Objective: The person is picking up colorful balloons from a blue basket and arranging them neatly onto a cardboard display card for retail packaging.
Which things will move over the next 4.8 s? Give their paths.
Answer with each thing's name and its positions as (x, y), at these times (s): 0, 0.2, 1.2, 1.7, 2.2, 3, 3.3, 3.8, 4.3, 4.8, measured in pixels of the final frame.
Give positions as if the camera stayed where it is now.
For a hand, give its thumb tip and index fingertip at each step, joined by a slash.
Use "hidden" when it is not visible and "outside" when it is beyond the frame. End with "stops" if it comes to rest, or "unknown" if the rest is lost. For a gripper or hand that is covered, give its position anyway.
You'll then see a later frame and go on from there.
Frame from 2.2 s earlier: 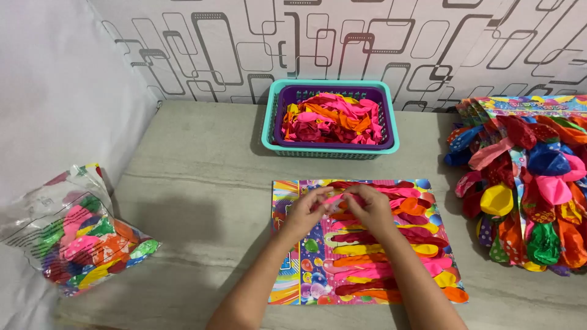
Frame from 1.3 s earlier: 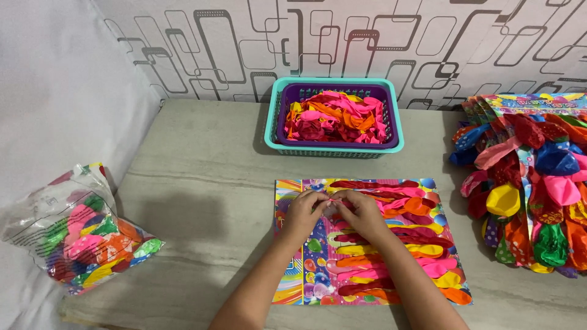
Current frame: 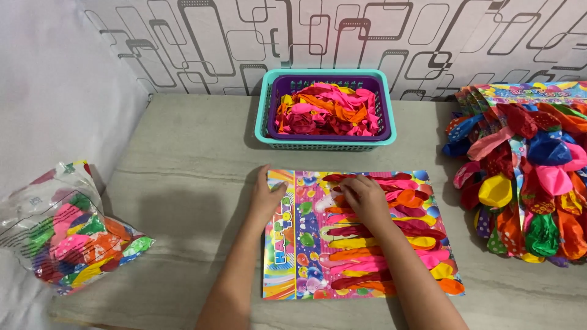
long pink balloon: (341, 190) (344, 188) (357, 185) (363, 183) (367, 183) (378, 183) stops
long crimson balloon: hidden hidden hidden hidden hidden (315, 120) (326, 154) (321, 187) (318, 183) (344, 174)
left hand: (288, 185)/(270, 166) (295, 196)/(292, 184) (297, 189)/(294, 189) (293, 190)/(290, 188) (287, 185)/(276, 171) (283, 175)/(280, 159) (312, 186)/(319, 176) (324, 192)/(328, 182) (282, 172)/(282, 170) (321, 191)/(318, 187)
right hand: (344, 188)/(341, 186) (346, 185)/(343, 184) (335, 193)/(331, 186) (378, 185)/(378, 173) (407, 174)/(408, 159) (311, 112)/(311, 114) (344, 157)/(343, 158) (331, 198)/(329, 192) (340, 189)/(338, 182) (317, 200)/(312, 180)

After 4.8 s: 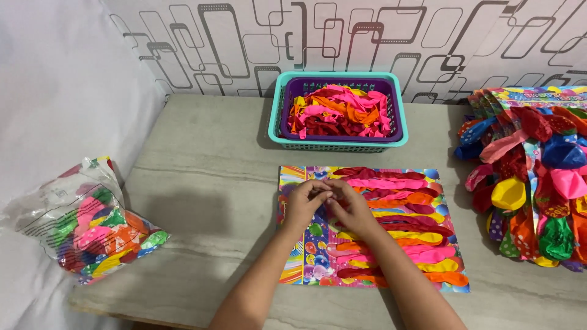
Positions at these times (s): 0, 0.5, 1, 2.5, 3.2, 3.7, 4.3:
left hand: (333, 192)/(330, 188) (329, 193)/(327, 181) (329, 193)/(327, 176) (303, 187)/(304, 181) stops
right hand: (328, 201)/(324, 181) (335, 196)/(330, 191) (340, 192)/(337, 190) (344, 190)/(345, 189) (341, 192)/(342, 192) (342, 193)/(340, 193) (355, 195)/(341, 185)

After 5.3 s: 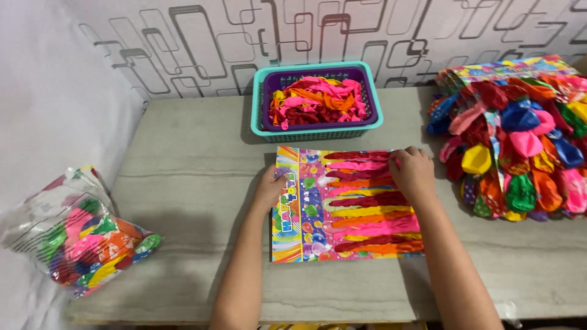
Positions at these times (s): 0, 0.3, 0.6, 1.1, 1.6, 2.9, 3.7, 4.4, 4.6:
colorful cardboard display card: (356, 204) (360, 207) (360, 209) (360, 210) (367, 211) (368, 214) (367, 212) (362, 210) (362, 212)
left hand: (291, 178)/(290, 173) (292, 180)/(290, 175) (290, 180)/(288, 173) (289, 181)/(288, 173) (295, 182)/(294, 179) (295, 184)/(294, 176) (294, 183)/(293, 179) (289, 183)/(278, 157) (290, 182)/(281, 154)
right hand: (391, 162)/(394, 159) (396, 171)/(390, 153) (426, 169)/(421, 164) (397, 164)/(390, 159) (371, 208)/(377, 183) (429, 245)/(438, 239) (450, 238)/(451, 224) (391, 183)/(387, 171) (373, 146)/(369, 140)

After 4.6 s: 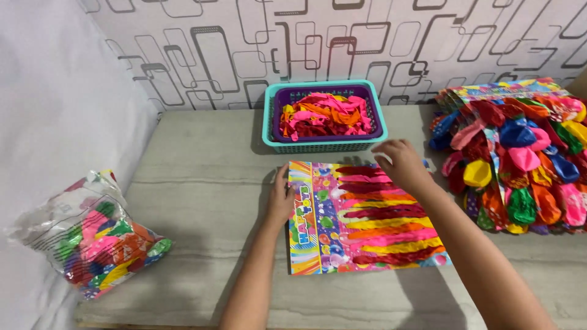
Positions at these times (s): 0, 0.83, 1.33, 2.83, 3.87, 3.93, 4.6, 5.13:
long orange balloon: hidden (356, 136) (399, 154) (365, 162) (418, 139) (402, 157) (347, 175) (353, 173)
left hand: (297, 191)/(289, 164) (293, 187)/(294, 171) (298, 191)/(281, 172) (304, 193)/(296, 179) (291, 184)/(285, 169) (292, 183)/(287, 168) (318, 193)/(315, 190) (313, 191)/(314, 190)
right hand: (377, 159)/(374, 153) (364, 145)/(363, 135) (379, 177)/(381, 165) (370, 176)/(370, 169) (412, 139)/(421, 128) (383, 151)/(386, 140) (325, 192)/(318, 184) (322, 193)/(316, 191)

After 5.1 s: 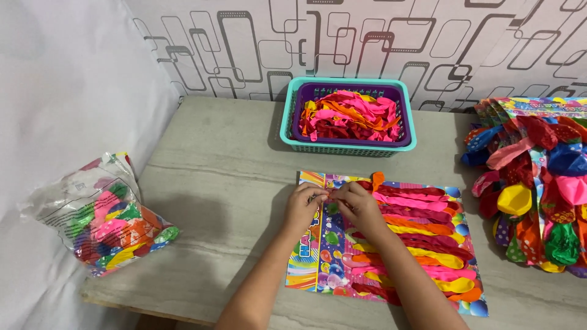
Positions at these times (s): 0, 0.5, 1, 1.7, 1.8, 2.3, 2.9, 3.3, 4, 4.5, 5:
long orange balloon: (372, 182) (375, 182) (384, 178) (386, 176) (387, 176) (390, 177) (388, 177) (389, 178) (386, 176) stops
left hand: (327, 196)/(328, 195) (332, 193)/(334, 197) (304, 187)/(297, 170) (318, 202)/(319, 180) (318, 202)/(319, 181) (319, 200)/(320, 178) (321, 198)/(325, 181) (321, 198)/(325, 181) (318, 196)/(319, 180) (315, 195)/(314, 179) (313, 195)/(312, 178)
right hand: (336, 199)/(331, 197) (336, 198)/(333, 196) (391, 172)/(388, 173) (353, 178)/(354, 178) (352, 178)/(353, 178) (356, 179)/(358, 178) (355, 182)/(355, 179) (353, 183)/(352, 182) (355, 184)/(353, 182) (364, 179)/(360, 176) (368, 182)/(367, 178)

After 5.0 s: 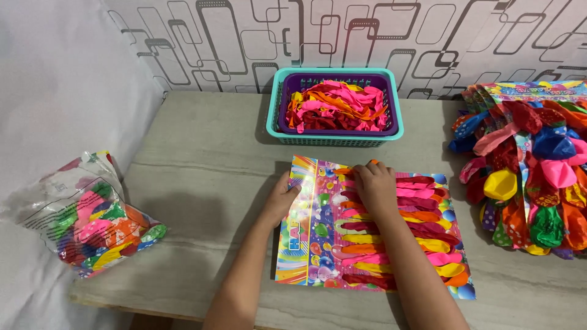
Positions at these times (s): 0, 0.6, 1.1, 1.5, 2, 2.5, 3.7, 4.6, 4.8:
long orange balloon: (371, 166) (364, 171) (378, 176) stops
long dark red balloon: hidden hidden hidden hidden (354, 120) (338, 108) (332, 176) (394, 193) (389, 195)
left hand: (301, 189)/(300, 171) (301, 190)/(299, 174) (299, 190)/(298, 175) (300, 190)/(297, 174) (293, 173)/(289, 179) (291, 176)/(297, 169) (292, 178)/(300, 172) (319, 190)/(323, 181) (333, 199)/(334, 187)
right hand: (357, 173)/(356, 170) (365, 173)/(362, 166) (391, 180)/(394, 173) (413, 174)/(415, 172) (353, 122)/(353, 120) (343, 108)/(338, 104) (372, 190)/(362, 176) (349, 186)/(346, 183) (333, 196)/(329, 195)

